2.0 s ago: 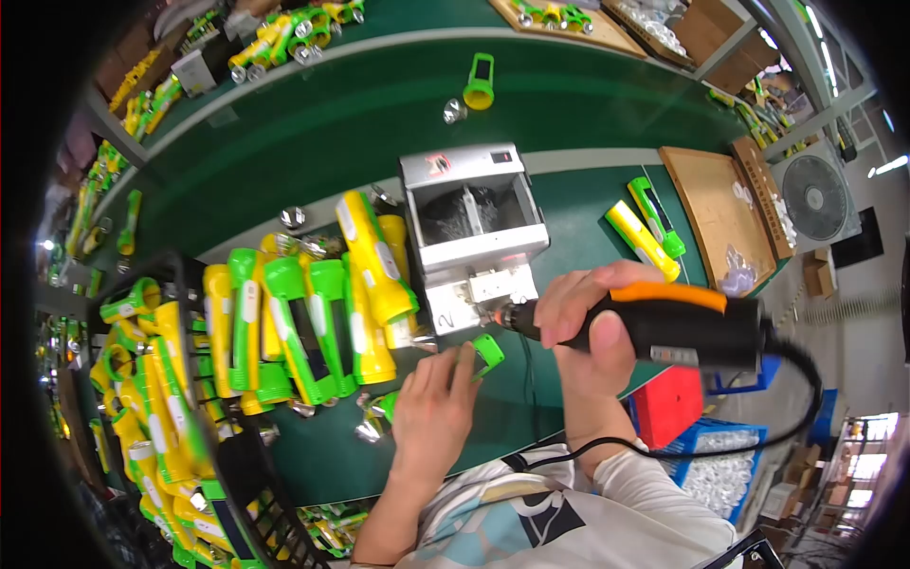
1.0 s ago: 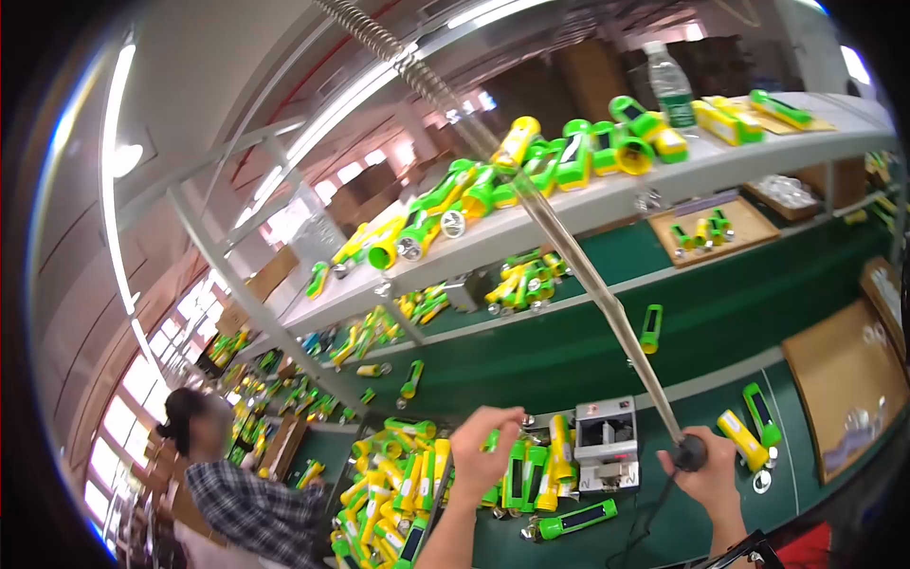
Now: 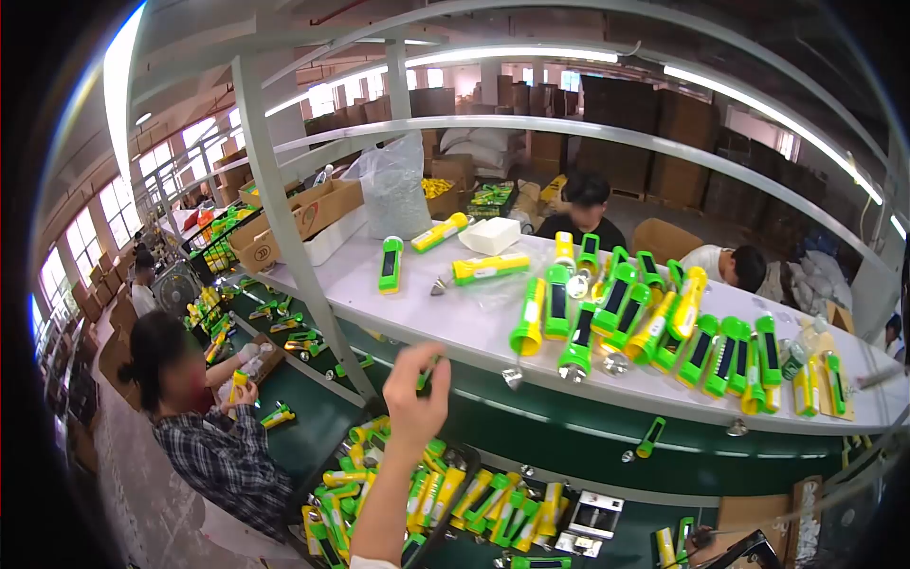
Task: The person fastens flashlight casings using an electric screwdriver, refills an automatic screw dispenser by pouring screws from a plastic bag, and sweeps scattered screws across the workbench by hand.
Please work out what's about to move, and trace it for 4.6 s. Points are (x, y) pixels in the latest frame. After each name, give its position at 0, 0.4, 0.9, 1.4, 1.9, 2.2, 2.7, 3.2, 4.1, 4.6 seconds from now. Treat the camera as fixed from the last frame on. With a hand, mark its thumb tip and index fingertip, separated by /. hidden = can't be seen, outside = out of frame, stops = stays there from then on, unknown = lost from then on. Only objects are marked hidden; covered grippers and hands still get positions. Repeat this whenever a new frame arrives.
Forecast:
black and orange electric screwdriver: (697, 541) (690, 547) (681, 555) (671, 563) (664, 563) (665, 562) (666, 564) outside (534, 519) (577, 508)
left hand: (443, 359)/(438, 345) (375, 165)/(373, 150) (385, 173)/(379, 168) (387, 171)/(389, 171) (383, 176)/(395, 175) (397, 175)/(393, 175) (384, 159)/(382, 158) (388, 170)/(381, 164) (441, 232)/(434, 219) (378, 179)/(364, 174)
right hand: (688, 538)/(695, 533) (682, 549)/(690, 546) (676, 539)/(685, 536) (671, 542)/(681, 540) (668, 546)/(679, 543) (668, 544)/(680, 541) (654, 558)/(667, 553) outside (533, 520)/(546, 544) (593, 529)/(580, 568)

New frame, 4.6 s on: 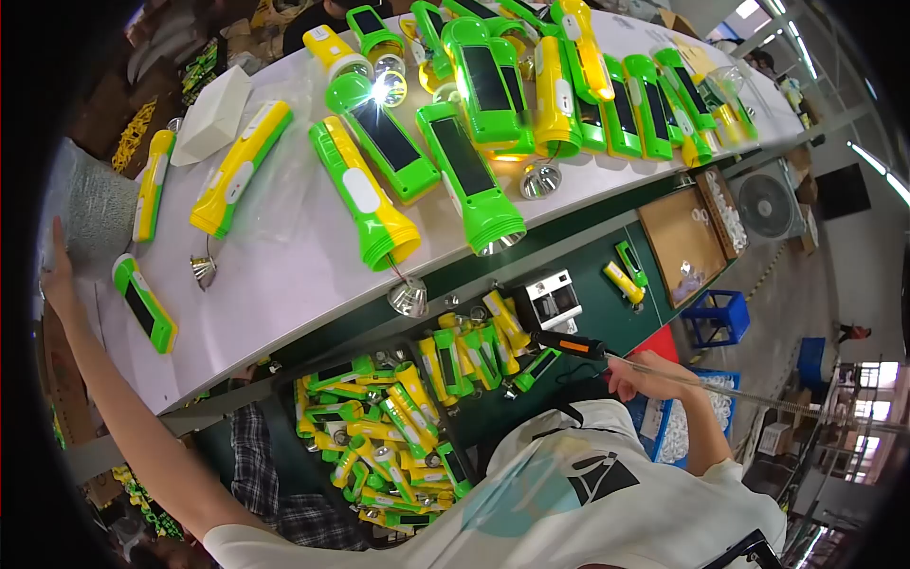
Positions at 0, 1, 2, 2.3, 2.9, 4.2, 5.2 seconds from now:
clear plastic bag of screws: (94, 206) (73, 214) (64, 240) (62, 257) (75, 245) (59, 252) (108, 270)
green solar flashlight with white rim: (144, 303) (144, 303) (172, 210) (180, 234) stops
right hand: (610, 364)/(617, 396) (247, 466)/(280, 442) (167, 307)/(172, 268) (109, 258)/(118, 234) (136, 290)/(139, 286) (189, 221)/(209, 196) (497, 353)/(496, 349)

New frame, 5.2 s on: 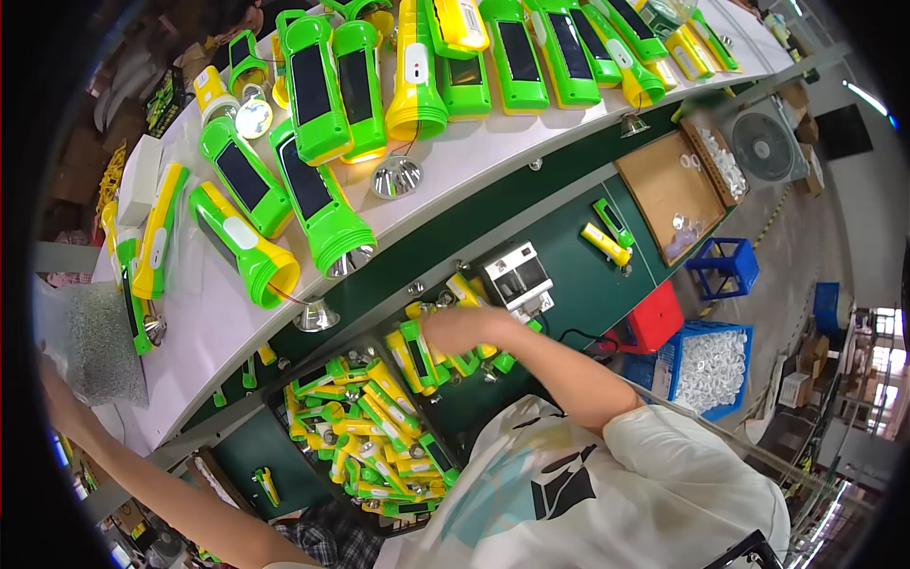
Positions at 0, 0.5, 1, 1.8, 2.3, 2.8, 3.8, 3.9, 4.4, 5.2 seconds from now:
clear plastic bag of screws: (94, 339) hidden (65, 403) hidden hidden hidden (66, 380) (66, 377) hidden hidden
right hand: (442, 350)/(445, 344) (516, 277)/(504, 264) (463, 354)/(479, 342) unknown

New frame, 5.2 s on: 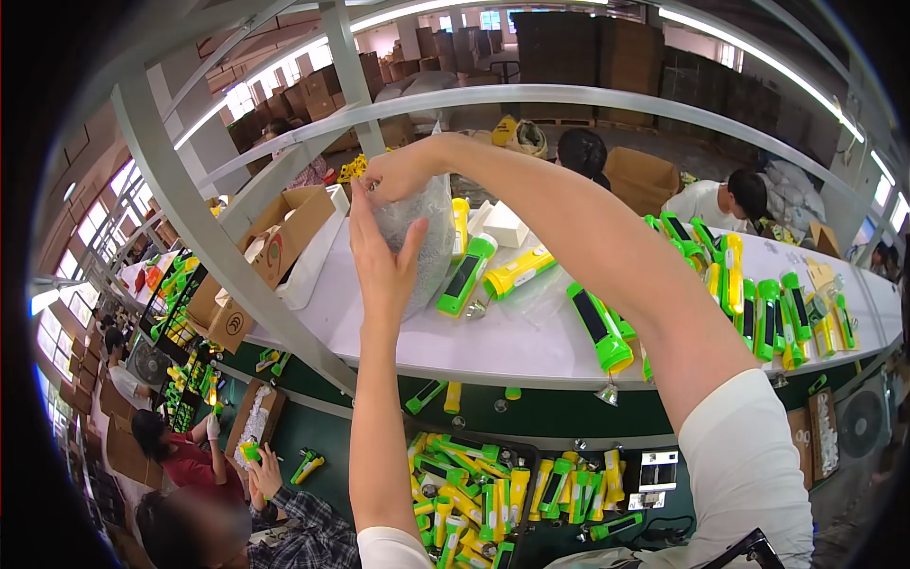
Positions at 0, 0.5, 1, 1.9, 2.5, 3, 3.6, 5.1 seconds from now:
clear plastic bag of screws: (419, 242) (421, 246) (421, 240) (407, 249) (410, 254) (401, 246) stops
handful of small silver screws: (373, 184) (387, 199) (380, 182) (392, 160) (394, 163) (393, 148) (461, 151) (667, 469)
left hand: (416, 218)/(355, 181) (410, 216)/(362, 184) (410, 217)/(360, 182) (397, 194)/(381, 179) (419, 216)/(416, 206) (396, 205)/(389, 204) (433, 224)/(434, 209) (664, 467)/(662, 467)
right hand: (374, 210)/(373, 206) (396, 209)/(397, 193) (378, 198)/(392, 187) (386, 174)/(406, 166) (384, 178)/(407, 168) (382, 162)/(406, 161) (436, 166)/(448, 195) (672, 462)/(667, 470)

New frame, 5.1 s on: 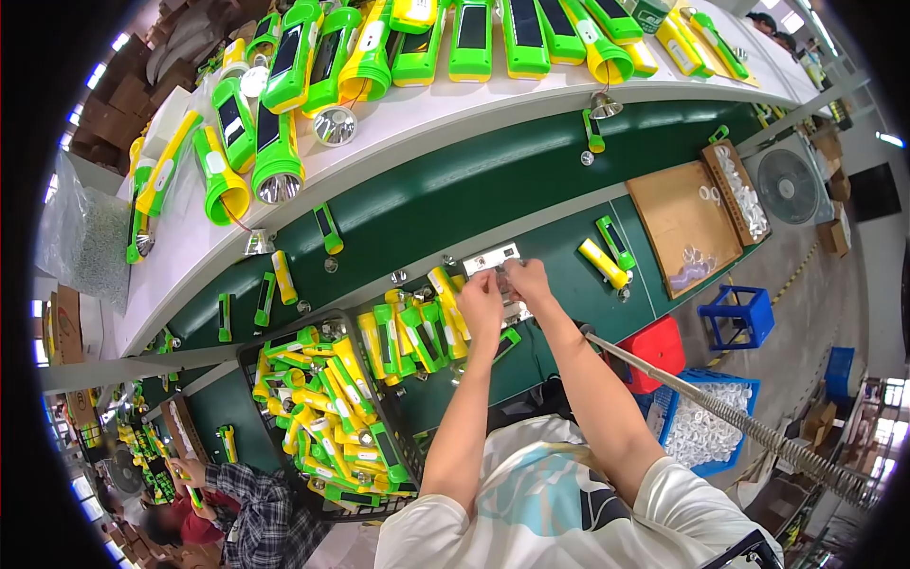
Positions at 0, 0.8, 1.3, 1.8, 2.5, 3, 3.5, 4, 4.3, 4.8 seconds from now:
left hand: (492, 274)/(492, 273) (467, 289)/(464, 282) (498, 366)/(496, 358) (513, 379)/(517, 365) (515, 377)/(518, 366) (455, 346)/(455, 342) (465, 228)/(464, 222) stops
right hand: (507, 262)/(505, 273) (504, 266)/(502, 267) (498, 268)/(499, 268) (494, 269)/(491, 264) (483, 265)/(490, 259) (532, 425)/(513, 419) (570, 285)/(571, 285) (486, 216)/(487, 209) (493, 217)/(490, 216) (509, 236)/(507, 232)

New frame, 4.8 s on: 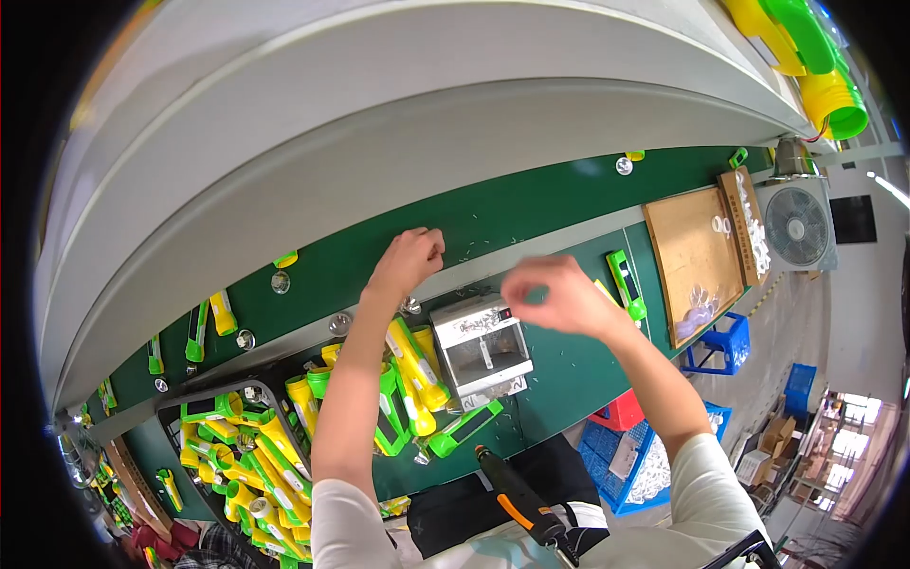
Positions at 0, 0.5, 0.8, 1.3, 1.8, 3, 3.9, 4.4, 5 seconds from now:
left hand: (436, 261)/(437, 254) (470, 369)/(473, 358) (452, 263)/(453, 253) (477, 241)/(471, 232) (473, 247)/(467, 241) (478, 260)/(469, 259) (497, 234)/(497, 223) (508, 234)/(504, 229) (480, 390)/(476, 385)
right hand: (514, 300)/(511, 294) (519, 280)/(517, 274) (495, 237)/(492, 232) (492, 210)/(490, 204) (506, 269)/(501, 264) (530, 234)/(538, 232) (530, 339)/(530, 333) (552, 230)/(557, 230) (542, 229)/(549, 229)

